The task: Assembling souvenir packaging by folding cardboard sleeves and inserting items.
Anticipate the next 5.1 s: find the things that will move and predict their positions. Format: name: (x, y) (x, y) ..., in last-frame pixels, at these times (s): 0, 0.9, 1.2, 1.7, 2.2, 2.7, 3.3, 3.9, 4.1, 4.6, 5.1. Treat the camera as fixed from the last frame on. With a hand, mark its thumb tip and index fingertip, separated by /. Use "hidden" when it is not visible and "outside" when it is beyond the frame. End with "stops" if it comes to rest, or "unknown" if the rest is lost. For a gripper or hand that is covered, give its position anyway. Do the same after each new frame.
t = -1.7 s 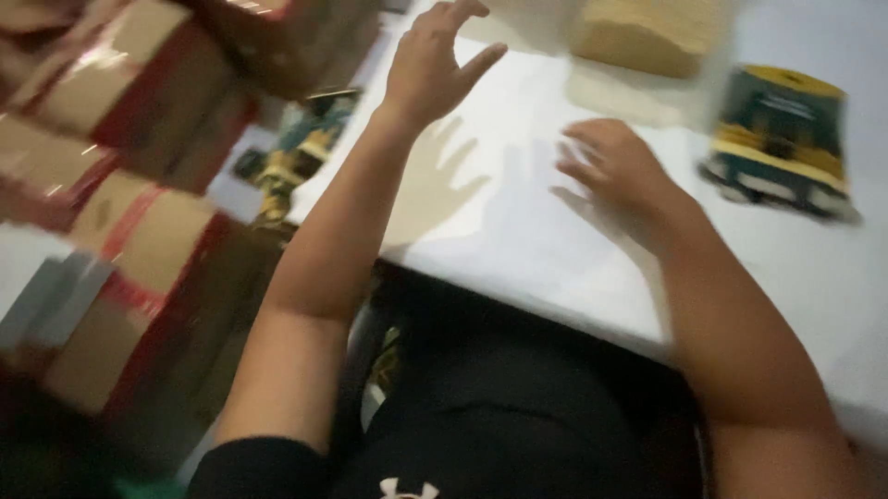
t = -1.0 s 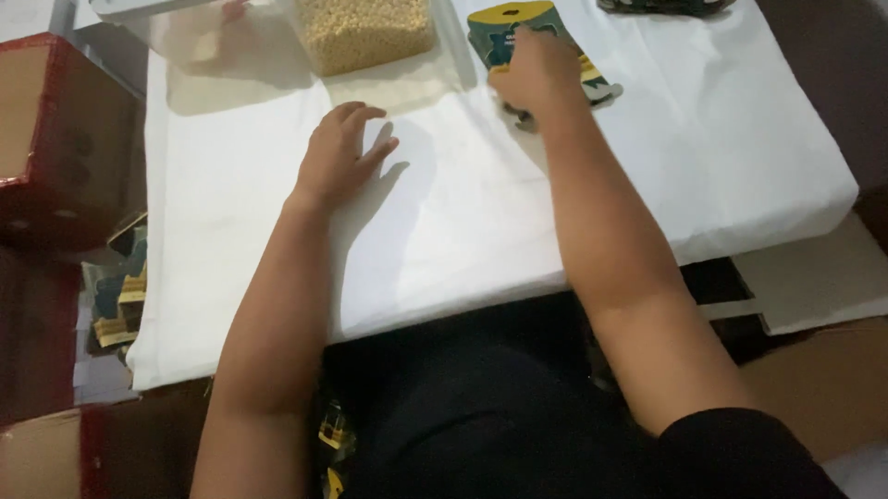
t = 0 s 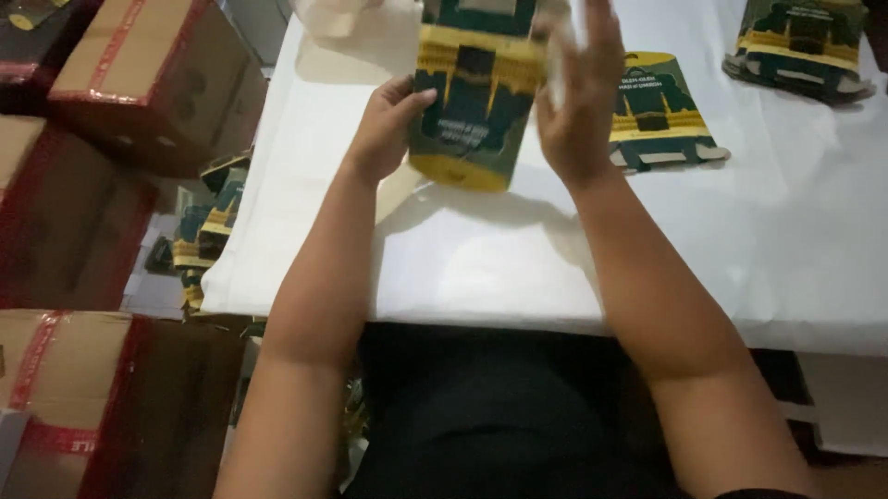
green and yellow cardboard souvenir box: (476, 86) (473, 80) (491, 87) (486, 103) (480, 101) (487, 95) (485, 90) (480, 81) (505, 70) (503, 73) (494, 73)
left hand: (434, 92)/(443, 82) (486, 119)/(435, 49) (501, 130)/(422, 43) (464, 103)/(455, 87) (462, 93)/(473, 68) (477, 118)/(469, 77) (476, 117)/(472, 103) (444, 96)/(423, 38) (479, 109)/(465, 64) (498, 119)/(487, 76) (498, 118)/(472, 86)
right hand: (543, 68)/(544, 37) (492, 120)/(544, 38) (502, 101)/(513, 66) (517, 97)/(519, 76) (482, 130)/(515, 84) (494, 108)/(513, 90) (476, 110)/(494, 102) (507, 117)/(526, 74) (523, 79)/(529, 47) (504, 114)/(507, 102) (498, 103)/(503, 94)

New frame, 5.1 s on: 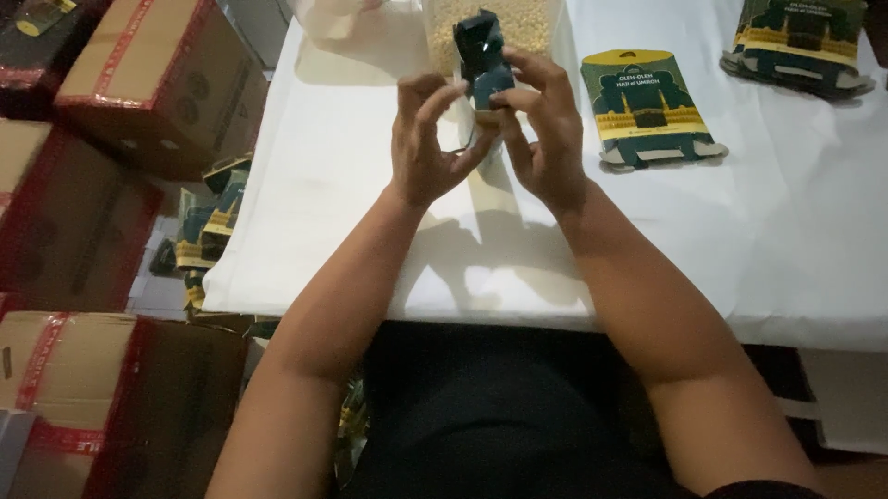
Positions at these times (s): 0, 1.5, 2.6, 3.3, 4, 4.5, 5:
green and yellow cardboard souvenir box: (486, 78) (501, 102) (481, 110) (479, 112) (471, 78) (462, 87) (483, 106)
left hand: (494, 121)/(467, 90) (482, 130)/(479, 89) (472, 119)/(482, 105) (490, 129)/(496, 113) (456, 100)/(440, 64) (435, 84)/(424, 40) (499, 158)/(470, 74)
right hand: (493, 107)/(498, 98) (491, 107)/(506, 75) (498, 111)/(491, 90) (496, 108)/(496, 74) (504, 97)/(513, 63) (474, 129)/(500, 85) (508, 130)/(498, 86)

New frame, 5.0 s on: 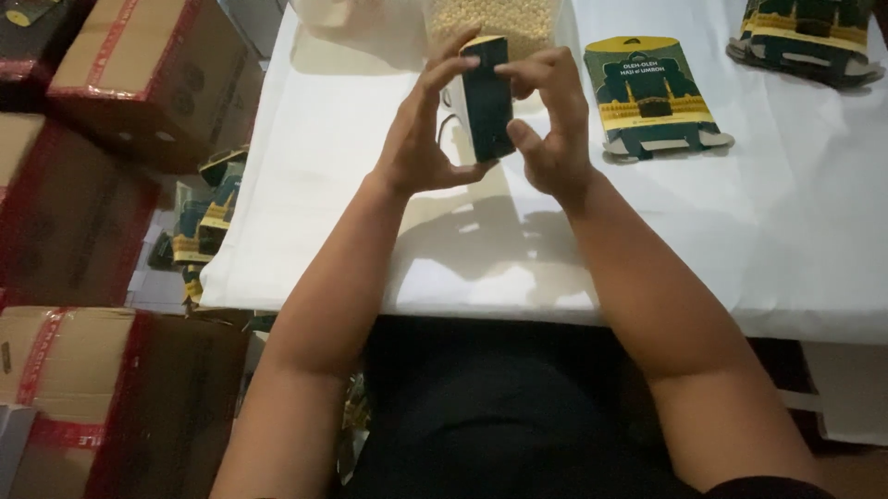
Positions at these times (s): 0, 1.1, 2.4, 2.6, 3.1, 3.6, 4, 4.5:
green and yellow cardboard souvenir box: (484, 97) (488, 90) (485, 38) (481, 33) (467, 86) (466, 86) (473, 84) (488, 92)
left hand: (501, 150)/(471, 64) (501, 138)/(469, 79) (422, 69)/(396, 33) (418, 63)/(421, 46) (476, 108)/(417, 24) (480, 115)/(432, 65) (484, 117)/(448, 69) (492, 130)/(472, 77)
right hand: (511, 122)/(500, 76) (473, 138)/(519, 41) (511, 77)/(595, 12) (517, 75)/(566, 26) (504, 85)/(517, 48) (500, 82)/(521, 48) (563, 54)/(568, 48) (550, 94)/(513, 83)

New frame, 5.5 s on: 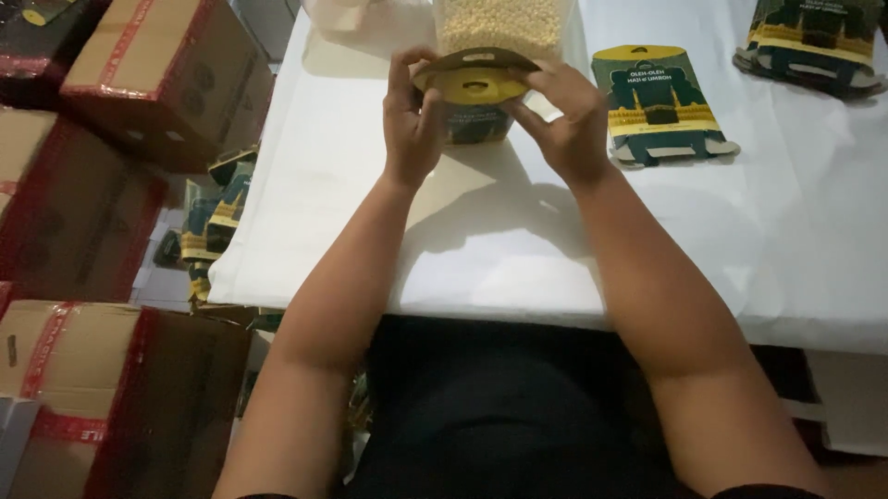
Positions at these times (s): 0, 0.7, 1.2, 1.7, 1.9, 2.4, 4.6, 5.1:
green and yellow cardboard souvenir box: (475, 97) (479, 100) (475, 99) (470, 109) (483, 99) (389, 83) hidden hidden
green and yellow cardboard souvenir box: (659, 105) (659, 105) (659, 105) (659, 105) (659, 105) (659, 105) hidden (474, 67)
left hand: (433, 93)/(434, 63) (448, 82)/(446, 86) (446, 77)/(450, 86) (425, 75)/(445, 74) (460, 92)/(451, 59) (356, 107)/(325, 77) (392, 61)/(455, 73) (452, 84)/(450, 55)
right hand: (499, 99)/(515, 75) (512, 91)/(520, 75) (463, 124)/(469, 62) (508, 94)/(508, 75) (522, 84)/(538, 48) (484, 160)/(481, 126) unknown

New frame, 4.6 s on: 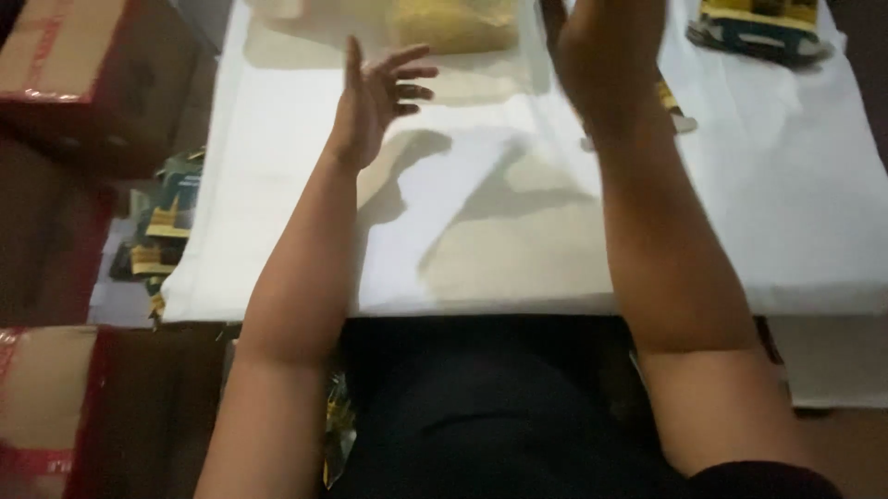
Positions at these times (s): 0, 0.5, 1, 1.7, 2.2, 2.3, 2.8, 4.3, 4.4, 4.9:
green and yellow cardboard souvenir box: hidden (439, 47) (434, 68) (448, 62) (442, 77) (444, 80) (447, 70) (459, 52) (456, 52) (450, 49)
left hand: (346, 43)/(415, 53) (412, 66)/(408, 34) (462, 115)/(404, 30) (458, 100)/(407, 29) (421, 75)/(401, 22) (419, 67)/(408, 11) (448, 88)/(435, 55) (468, 108)/(438, 56) (462, 103)/(436, 57) (459, 95)/(434, 67)

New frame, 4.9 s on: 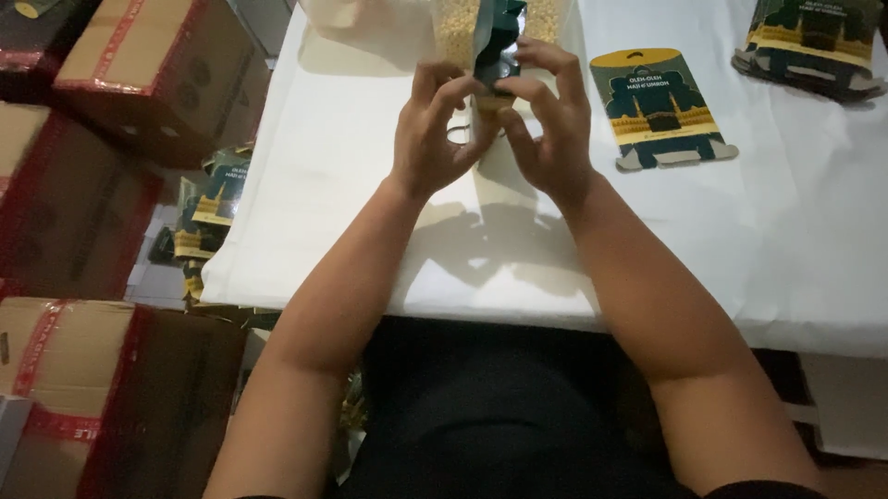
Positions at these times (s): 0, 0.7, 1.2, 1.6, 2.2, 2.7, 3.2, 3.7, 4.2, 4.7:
green and yellow cardboard souvenir box: (495, 69) (499, 82) (505, 93) (494, 86) (484, 98) (468, 87) (478, 67) (480, 71) (501, 101) (496, 95)
left hand: (498, 113)/(477, 86) (471, 102)/(462, 72) (500, 119)/(485, 78) (482, 106)/(488, 79) (480, 111)/(491, 88) (482, 109)/(474, 104) (452, 78)/(425, 33) (475, 125)/(437, 24) (505, 151)/(486, 91) (505, 134)/(476, 86)
right hand: (492, 104)/(501, 83) (514, 83)/(526, 54) (502, 89)/(502, 75) (534, 85)/(507, 55) (506, 94)/(500, 67) (482, 115)/(492, 63) (506, 89)/(526, 51) (487, 140)/(501, 84) (495, 117)/(519, 50) (503, 109)/(521, 45)

